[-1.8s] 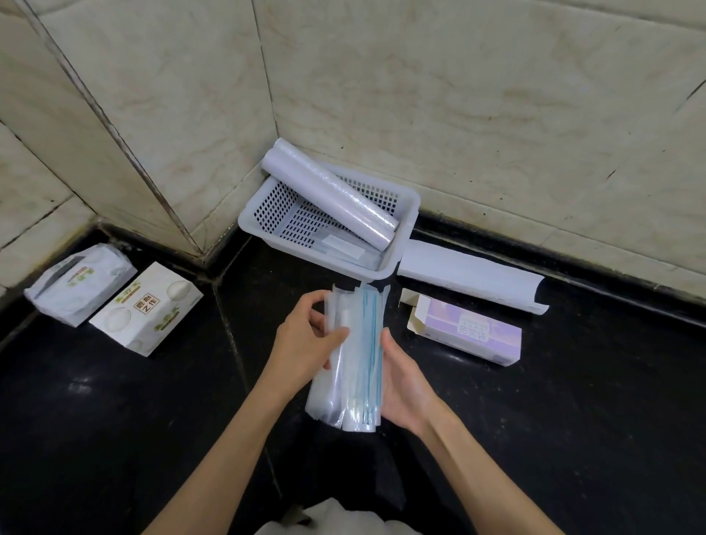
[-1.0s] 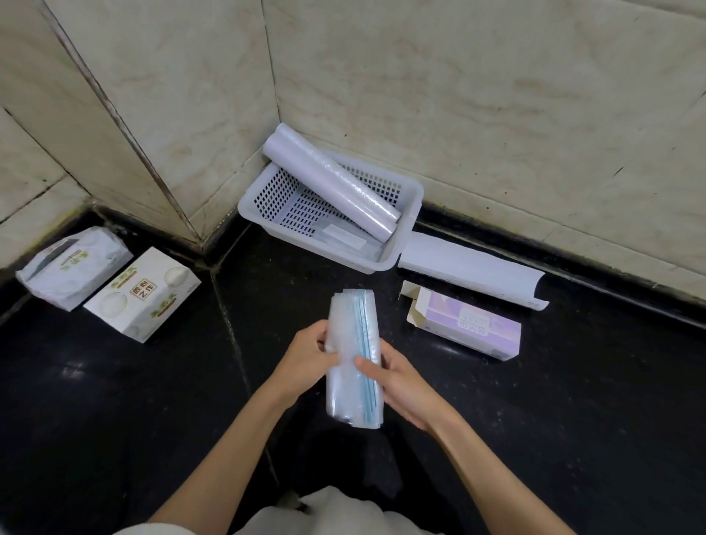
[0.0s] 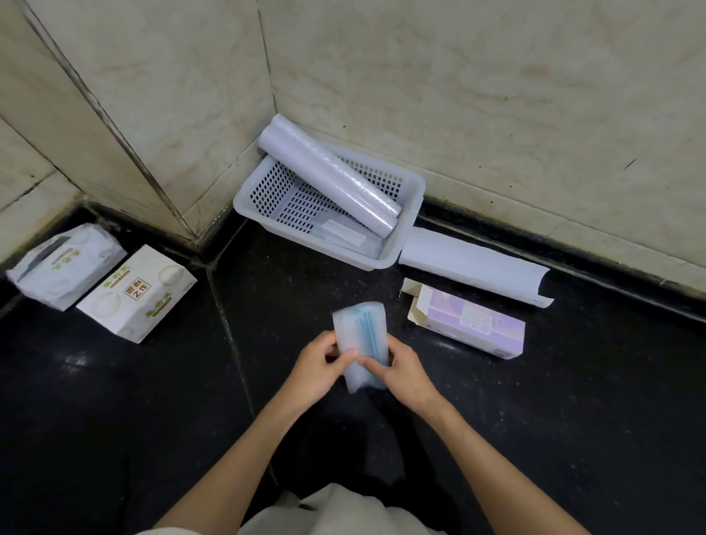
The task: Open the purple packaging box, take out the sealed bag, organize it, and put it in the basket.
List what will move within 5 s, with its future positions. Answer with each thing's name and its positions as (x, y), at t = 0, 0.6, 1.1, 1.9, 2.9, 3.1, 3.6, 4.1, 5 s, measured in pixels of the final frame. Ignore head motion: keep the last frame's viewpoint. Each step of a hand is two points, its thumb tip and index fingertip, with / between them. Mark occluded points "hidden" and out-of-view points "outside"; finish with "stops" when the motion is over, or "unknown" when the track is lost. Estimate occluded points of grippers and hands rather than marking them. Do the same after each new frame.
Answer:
bundle of clear zip bags with blue seals: (362, 344) (365, 350) (362, 364) (361, 363) (367, 362) (366, 360) (374, 313) (352, 206) (332, 240)
left hand: (357, 351)/(354, 332) (349, 342)/(348, 319) (361, 352)/(353, 324) (357, 362)/(331, 328) (353, 354)/(348, 338) (352, 352)/(333, 337) (357, 331)/(366, 305) (314, 243)/(321, 225) (292, 286)/(298, 248)
right hand: (356, 356)/(358, 335) (368, 339)/(358, 327) (342, 351)/(349, 329) (366, 363)/(351, 353) (362, 357)/(347, 348) (364, 354)/(350, 345) (369, 309)/(350, 321) (357, 194)/(359, 203) (331, 229)/(331, 225)

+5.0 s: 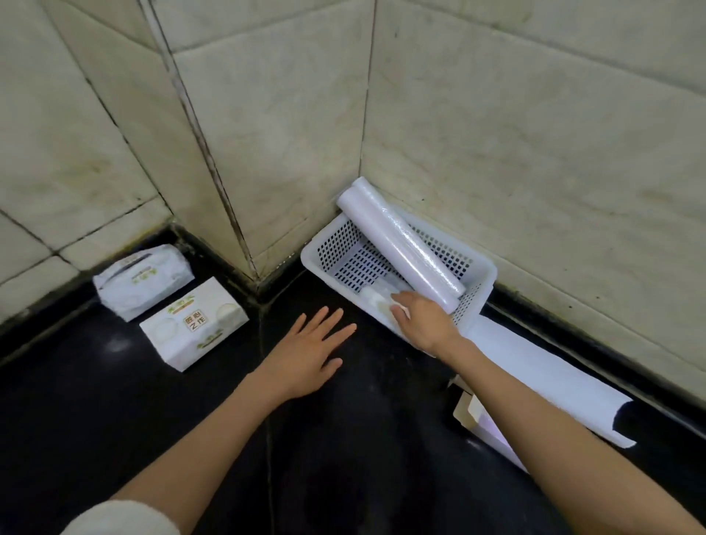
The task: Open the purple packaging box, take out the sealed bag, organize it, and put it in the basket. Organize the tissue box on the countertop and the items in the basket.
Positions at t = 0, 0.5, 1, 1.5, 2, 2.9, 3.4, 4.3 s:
thick pale lavender plastic roll: (397, 250) (397, 250) (397, 250) (397, 250) (397, 250) (395, 254) (407, 232) (410, 222)
thin shiny cling film roll: (410, 236) (410, 236) (410, 236) (410, 236) (410, 236) (400, 232) (420, 201) (388, 236)
white printed tissue box: (194, 322) (194, 322) (191, 293) (138, 263) (155, 276) stops
left hand: (341, 356)/(355, 317) (197, 366)/(189, 319) (184, 314)/(174, 260) (130, 275)/(121, 241) (267, 317)/(282, 290) (376, 271)/(392, 250) (400, 233)/(394, 208) (382, 308)/(393, 300)
right hand: (392, 304)/(392, 297) (270, 392)/(273, 345) (264, 404)/(268, 344) (264, 404)/(269, 344) (336, 333)/(341, 291) (422, 261)/(427, 267) (442, 243)/(452, 238) (425, 279)/(424, 264)

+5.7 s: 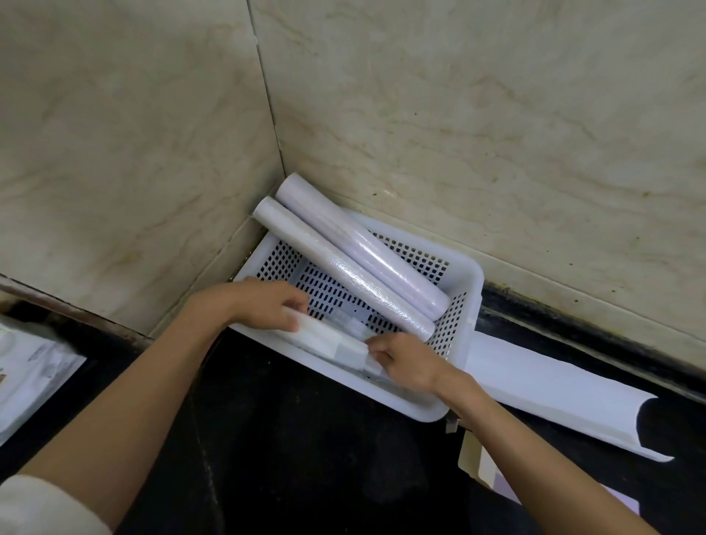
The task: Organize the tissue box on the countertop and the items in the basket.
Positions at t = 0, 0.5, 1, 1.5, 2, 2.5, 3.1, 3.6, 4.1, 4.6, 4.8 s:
bundle of clear zip bags with blue seals: (322, 339) (302, 335) (301, 335) (300, 332) (329, 306) (356, 347) (341, 350) (362, 356) stops
flat pack of clear plastic bags: (355, 329) (352, 338) (357, 347) (361, 356) (421, 299) (384, 319) (355, 335) (370, 339) stops
white printed tissue box: (28, 373) (28, 373) (28, 373) (28, 373) (28, 373) (28, 373) (28, 373) (28, 373) outside outside (48, 401)
left hand: (295, 326)/(295, 326) (278, 321)/(286, 320) (276, 318)/(284, 317) (276, 317)/(284, 316) (298, 285)/(305, 287) (340, 338)/(339, 324) (315, 316)/(321, 322) (132, 437)/(122, 376) outside (3, 394)/outside (43, 433)/outside
right hand: (384, 357)/(376, 362) (354, 351)/(365, 337) (350, 354)/(369, 353) (351, 356)/(375, 361) (420, 303)/(418, 307) (396, 316)/(396, 317) (360, 346)/(362, 308) (212, 432)/(205, 369) (159, 475)/(144, 417) stops

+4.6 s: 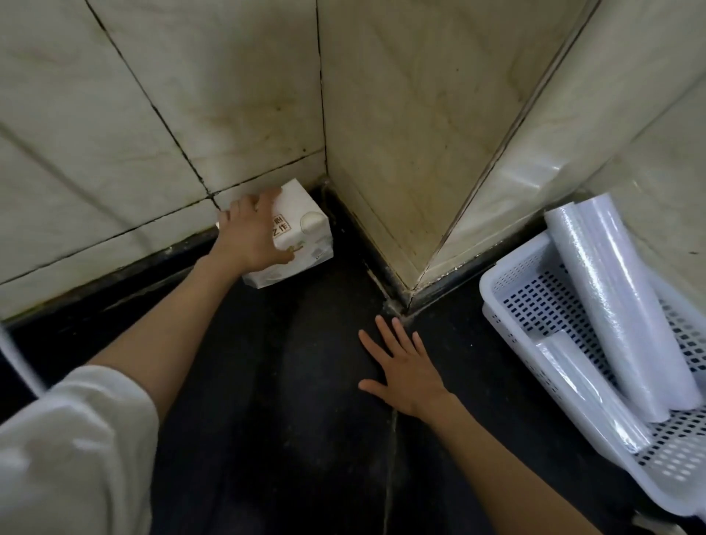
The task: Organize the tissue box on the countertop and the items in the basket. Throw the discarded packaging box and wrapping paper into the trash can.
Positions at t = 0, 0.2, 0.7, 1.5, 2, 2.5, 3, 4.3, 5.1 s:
white printed tissue box: (276, 227) (308, 275) (314, 310) (297, 244) (306, 251) (306, 251) hidden hidden hidden
crumpled white soft tissue pack: (293, 264) (293, 264) (284, 240) (252, 191) (287, 203) (319, 254) hidden hidden hidden
left hand: (293, 254)/(274, 188) (321, 300)/(306, 230) (284, 275)/(278, 235) (234, 224)/(239, 212) (296, 241)/(282, 197) (528, 502)/(550, 447) outside unknown
right hand: (359, 378)/(361, 325) (358, 379)/(362, 326) (332, 348)/(336, 293) (308, 246)/(307, 208) (356, 340)/(352, 296) outside outside unknown

